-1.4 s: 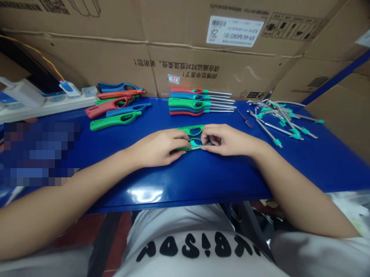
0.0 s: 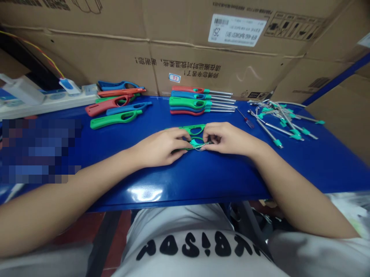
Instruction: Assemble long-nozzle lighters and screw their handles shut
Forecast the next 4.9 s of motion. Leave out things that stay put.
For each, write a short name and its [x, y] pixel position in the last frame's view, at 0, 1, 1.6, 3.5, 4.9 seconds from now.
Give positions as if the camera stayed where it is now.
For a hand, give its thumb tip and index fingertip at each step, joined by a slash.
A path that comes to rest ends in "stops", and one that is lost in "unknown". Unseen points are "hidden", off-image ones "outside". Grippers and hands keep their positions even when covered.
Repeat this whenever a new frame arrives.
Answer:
left hand: [186, 151]/[193, 149] [186, 150]/[192, 151] [185, 145]/[191, 144] [182, 149]/[190, 143] [191, 140]/[187, 140]
right hand: [202, 149]/[208, 145] [206, 148]/[207, 149] [205, 150]/[206, 149] [263, 117]/[267, 115] [214, 147]/[218, 146]

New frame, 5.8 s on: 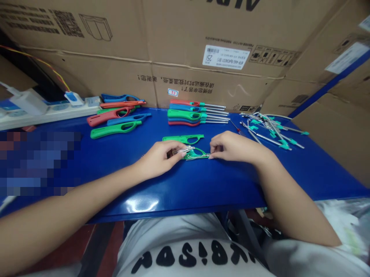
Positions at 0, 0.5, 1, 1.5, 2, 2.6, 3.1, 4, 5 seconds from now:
green lighter body with long metal nozzle: [194, 155] [183, 155] [183, 155] [186, 154] [187, 154] [188, 154] [190, 154] stops
left hand: [187, 153]/[189, 151] [185, 147]/[186, 144] [178, 141]/[182, 143] [183, 145]/[186, 145] [184, 148]/[187, 148] [185, 150]/[187, 147] [187, 152]/[188, 149] stops
right hand: [210, 158]/[216, 158] [192, 159]/[190, 160] [188, 150]/[190, 149] [190, 148]/[186, 148] [190, 145]/[192, 148] [190, 146]/[192, 148] [189, 147]/[194, 150] [188, 148]/[195, 148] [188, 147]/[196, 147]

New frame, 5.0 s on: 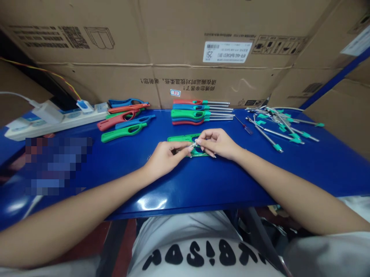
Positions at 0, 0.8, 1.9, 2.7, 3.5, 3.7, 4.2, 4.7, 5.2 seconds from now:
left hand: [192, 149]/[195, 149] [192, 149]/[194, 144] [190, 148]/[190, 142] [186, 151]/[186, 151] [188, 153]/[186, 152] [187, 152]/[185, 152] [187, 152]/[185, 152] [186, 153]/[186, 152] [193, 162]/[199, 154]
right hand: [193, 145]/[200, 146] [191, 144]/[200, 146] [196, 131]/[199, 142] [199, 131]/[201, 140] [193, 149]/[195, 146] [193, 149]/[195, 146] [193, 149]/[194, 147] [209, 132]/[209, 135] [210, 149]/[208, 152]

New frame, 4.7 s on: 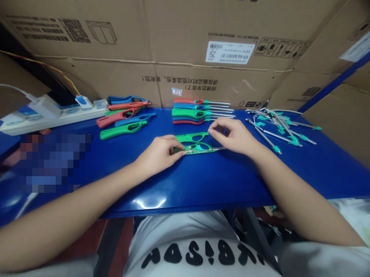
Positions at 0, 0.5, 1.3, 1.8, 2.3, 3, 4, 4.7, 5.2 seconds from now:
green lighter body with long metal nozzle: [194, 149] [198, 148] [199, 150] [199, 151] [195, 152] [191, 153] [192, 154] [192, 140] [191, 144]
green handle cover half: [188, 138] [188, 138] [188, 138] [189, 138] [192, 138] [192, 150] [192, 152] [193, 137] [192, 141]
left hand: [186, 152]/[186, 151] [193, 161]/[199, 153] [189, 157]/[199, 155] [190, 156]/[195, 155] [185, 147]/[190, 135] [190, 157]/[192, 148] [184, 158]/[187, 152] [181, 144]/[181, 138] [187, 148]/[186, 146]
right hand: [210, 132]/[209, 134] [210, 149]/[208, 151] [214, 149]/[214, 149] [208, 141]/[201, 139] [202, 136]/[206, 135] [200, 154]/[196, 146] [204, 157]/[195, 147] [206, 144]/[205, 140] [204, 145]/[204, 143]

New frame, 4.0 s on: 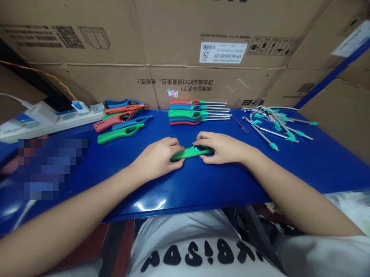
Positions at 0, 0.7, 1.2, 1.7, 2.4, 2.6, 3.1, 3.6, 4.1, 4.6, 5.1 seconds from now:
green lighter body with long metal nozzle: [190, 155] [189, 140] [189, 145] [188, 146] [184, 138] [184, 137] [186, 143] [186, 148] [190, 148] stops
green handle cover half: [188, 152] [189, 138] [188, 142] [187, 145] [184, 136] [184, 136] [186, 142] [185, 146] [189, 147] stops
small teal nozzle collar: hidden hidden hidden hidden [224, 128] [219, 130] [202, 139] [200, 145] [211, 142] [211, 144] [212, 145]
small red-handled screwdriver: [242, 126] [242, 126] [242, 126] [242, 126] [242, 126] [242, 126] [242, 126] [242, 126] [244, 123] [245, 121] [189, 129]
left hand: [182, 159]/[185, 153] [178, 145]/[179, 140] [184, 149]/[183, 147] [183, 144]/[182, 147] [178, 144]/[176, 137] [178, 144]/[177, 137] [181, 150]/[182, 144] [182, 153]/[182, 150] [181, 155]/[184, 143] [176, 156]/[178, 143] [175, 156]/[178, 145]
right hand: [202, 157]/[193, 147] [204, 144]/[202, 140] [202, 145]/[202, 144] [200, 146]/[198, 144] [222, 130]/[220, 129] [218, 132]/[217, 132] [201, 144]/[198, 141] [199, 148]/[198, 147] [212, 145]/[215, 136] [246, 127]/[247, 126] [202, 104]/[201, 118]

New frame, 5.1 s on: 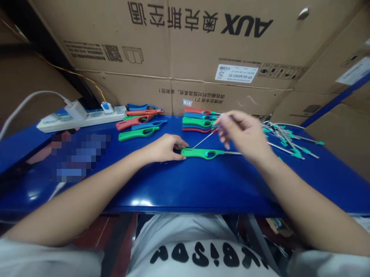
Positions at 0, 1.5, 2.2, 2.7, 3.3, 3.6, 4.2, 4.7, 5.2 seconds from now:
green lighter body with long metal nozzle: [200, 154] [207, 159] [208, 159] [205, 159] [206, 160] [204, 160] [203, 162] stops
green handle cover half: [199, 152] [206, 158] [208, 159] [206, 158] [206, 159] [203, 159] [202, 162] stops
small red-handled screwdriver: [210, 134] [217, 135] [214, 137] [216, 141] [209, 141] [209, 141] [207, 143] stops
left hand: [186, 159]/[188, 149] [203, 160]/[202, 152] [199, 156]/[198, 156] [200, 166]/[200, 167] [200, 166]/[199, 165] [195, 167]/[200, 152] [196, 169]/[200, 159] [196, 170]/[199, 161] [195, 169]/[198, 163]
right hand: [219, 116]/[216, 126] [233, 109]/[221, 126] [227, 114]/[221, 127] [201, 140]/[204, 130] [198, 142]/[198, 128] [203, 137]/[202, 124] [199, 142]/[197, 129] [199, 142]/[196, 131] [198, 144]/[194, 131]

